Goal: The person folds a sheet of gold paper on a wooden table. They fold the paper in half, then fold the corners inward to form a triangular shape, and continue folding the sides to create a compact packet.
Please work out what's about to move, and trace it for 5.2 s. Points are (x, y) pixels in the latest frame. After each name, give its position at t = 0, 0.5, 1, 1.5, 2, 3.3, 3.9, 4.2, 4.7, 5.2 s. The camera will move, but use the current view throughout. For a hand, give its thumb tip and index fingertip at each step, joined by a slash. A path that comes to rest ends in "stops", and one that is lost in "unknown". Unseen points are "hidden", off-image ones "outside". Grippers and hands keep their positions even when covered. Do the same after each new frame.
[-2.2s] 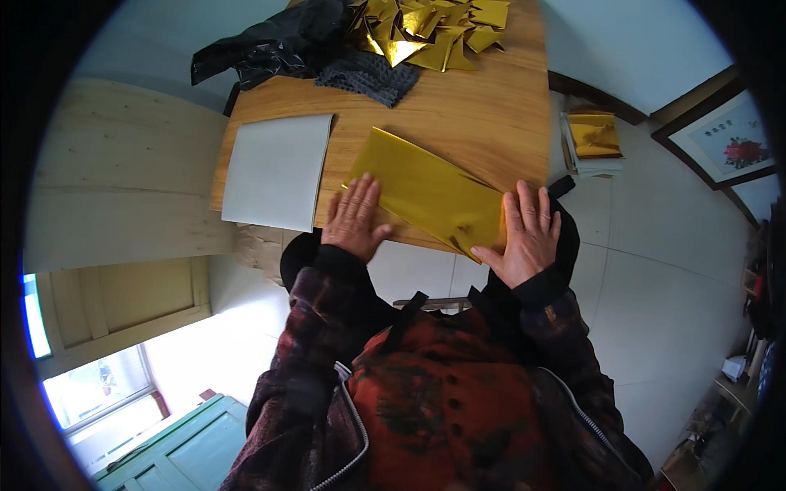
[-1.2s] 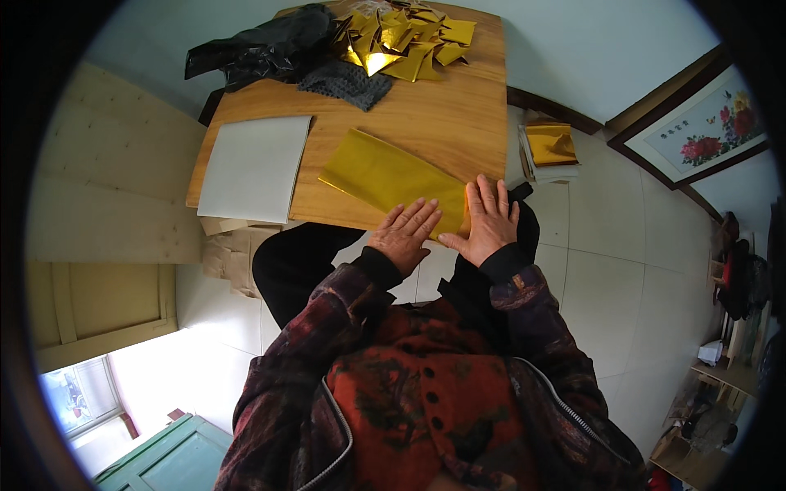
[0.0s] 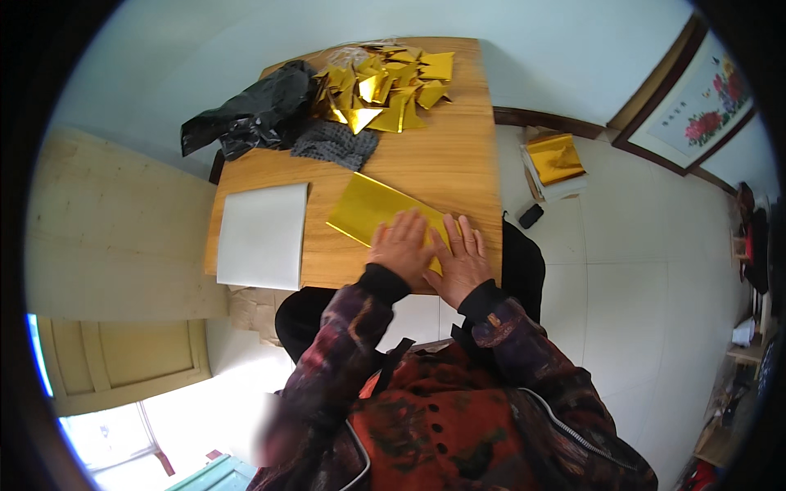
gold foil paper sheet: (391, 218) (398, 226) (393, 222) (400, 221) (399, 223) (398, 236) (399, 235) (400, 235) (397, 229) (390, 224)
left hand: (431, 258)/(421, 222) (382, 209)/(365, 178) (418, 291)/(422, 254) (403, 298)/(418, 266) (426, 297)/(423, 251) (422, 302)/(433, 271) (427, 302)/(426, 255) (432, 300)/(432, 257) (417, 276)/(422, 263) (409, 248)/(404, 248)
right hand: (426, 271)/(433, 230) (428, 276)/(436, 230) (427, 270)/(437, 225) (448, 279)/(453, 235) (453, 286)/(466, 231) (472, 292)/(471, 246) (457, 290)/(460, 247) (457, 295)/(463, 246) (459, 290)/(464, 245) (469, 252)/(475, 250)

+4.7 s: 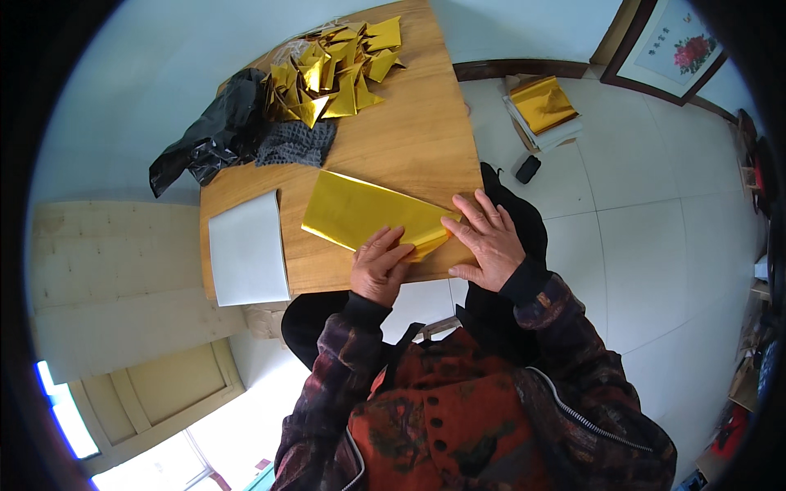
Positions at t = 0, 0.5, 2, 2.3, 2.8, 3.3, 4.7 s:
left hand: (407, 262)/(409, 247) (392, 234)/(387, 235) (390, 240)/(382, 242) (386, 241)/(381, 242) (386, 241)/(380, 241) (388, 241)/(382, 242) (380, 262)/(385, 244)
right hand: (454, 269)/(449, 220) (457, 226)/(462, 223) (412, 294)/(405, 242) (404, 300)/(395, 239) (405, 301)/(395, 237) (404, 300)/(396, 238) (415, 293)/(393, 247)

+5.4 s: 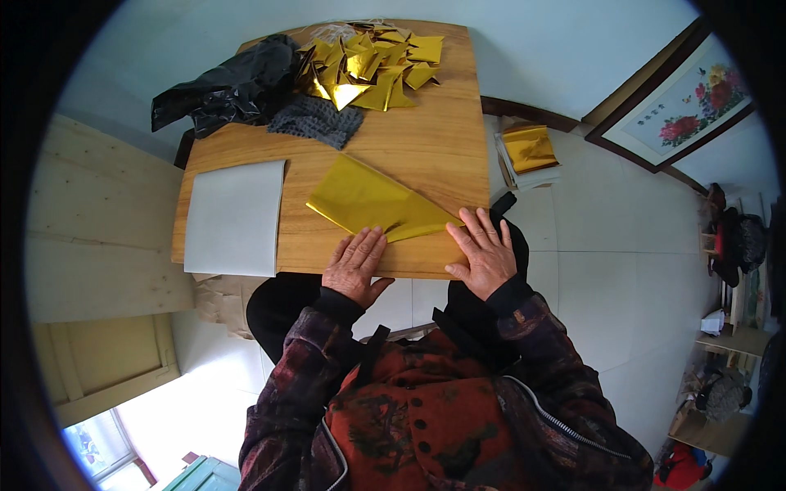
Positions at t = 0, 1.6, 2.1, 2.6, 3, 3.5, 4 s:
gold foil paper sheet: (378, 205) (369, 201) (371, 200) (376, 217) (402, 259) (406, 246) (406, 244)
left hand: (387, 280)/(383, 237) (389, 262)/(383, 229) (381, 236)/(373, 191) (362, 211)/(342, 193) (368, 260)/(356, 263) (379, 224)/(372, 192) (400, 244)/(377, 201)
right hand: (447, 268)/(451, 226) (436, 227)/(438, 206) (445, 229)/(451, 199) (417, 248)/(418, 216) (397, 216)/(379, 196) (393, 209)/(379, 194) (410, 228)/(392, 205)

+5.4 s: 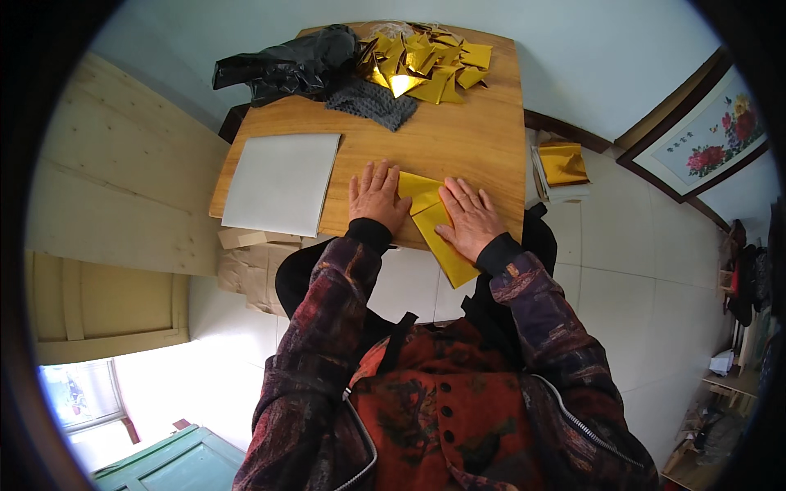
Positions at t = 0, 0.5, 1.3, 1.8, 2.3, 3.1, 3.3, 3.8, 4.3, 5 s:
gold foil paper sheet: (436, 225) (436, 225) (432, 224) (434, 226) (441, 227) (448, 227) (452, 228) (452, 227) (447, 217) (444, 213)
left hand: (407, 199)/(398, 171) (417, 211)/(419, 187) (417, 204)/(400, 170) (422, 224)/(423, 188) (419, 259)/(433, 200) (431, 250)/(438, 206) (433, 249)/(446, 234) (429, 255)/(438, 250) (433, 249)/(432, 245) (437, 239)/(429, 239)

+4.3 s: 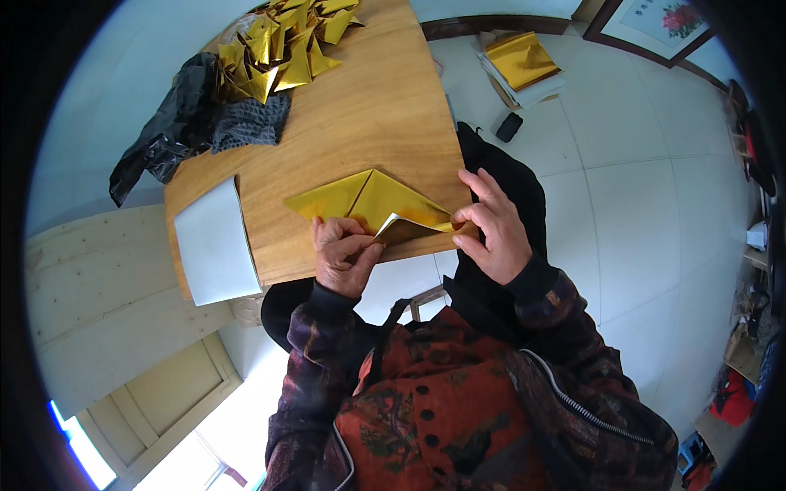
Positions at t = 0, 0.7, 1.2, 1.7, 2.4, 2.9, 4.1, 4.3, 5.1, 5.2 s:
left hand: (379, 251)/(376, 247) (380, 236)/(371, 240) (378, 235)/(368, 239) (375, 234)/(366, 242) (380, 248)/(375, 246) stops
right hand: (462, 237)/(464, 224) (459, 227)/(469, 225) (459, 222)/(470, 225) (458, 224)/(469, 225) (449, 232)/(467, 228) (449, 232)/(468, 228) (401, 290)/(389, 249) (399, 292)/(389, 237) (405, 291)/(396, 233) (405, 290)/(397, 232)

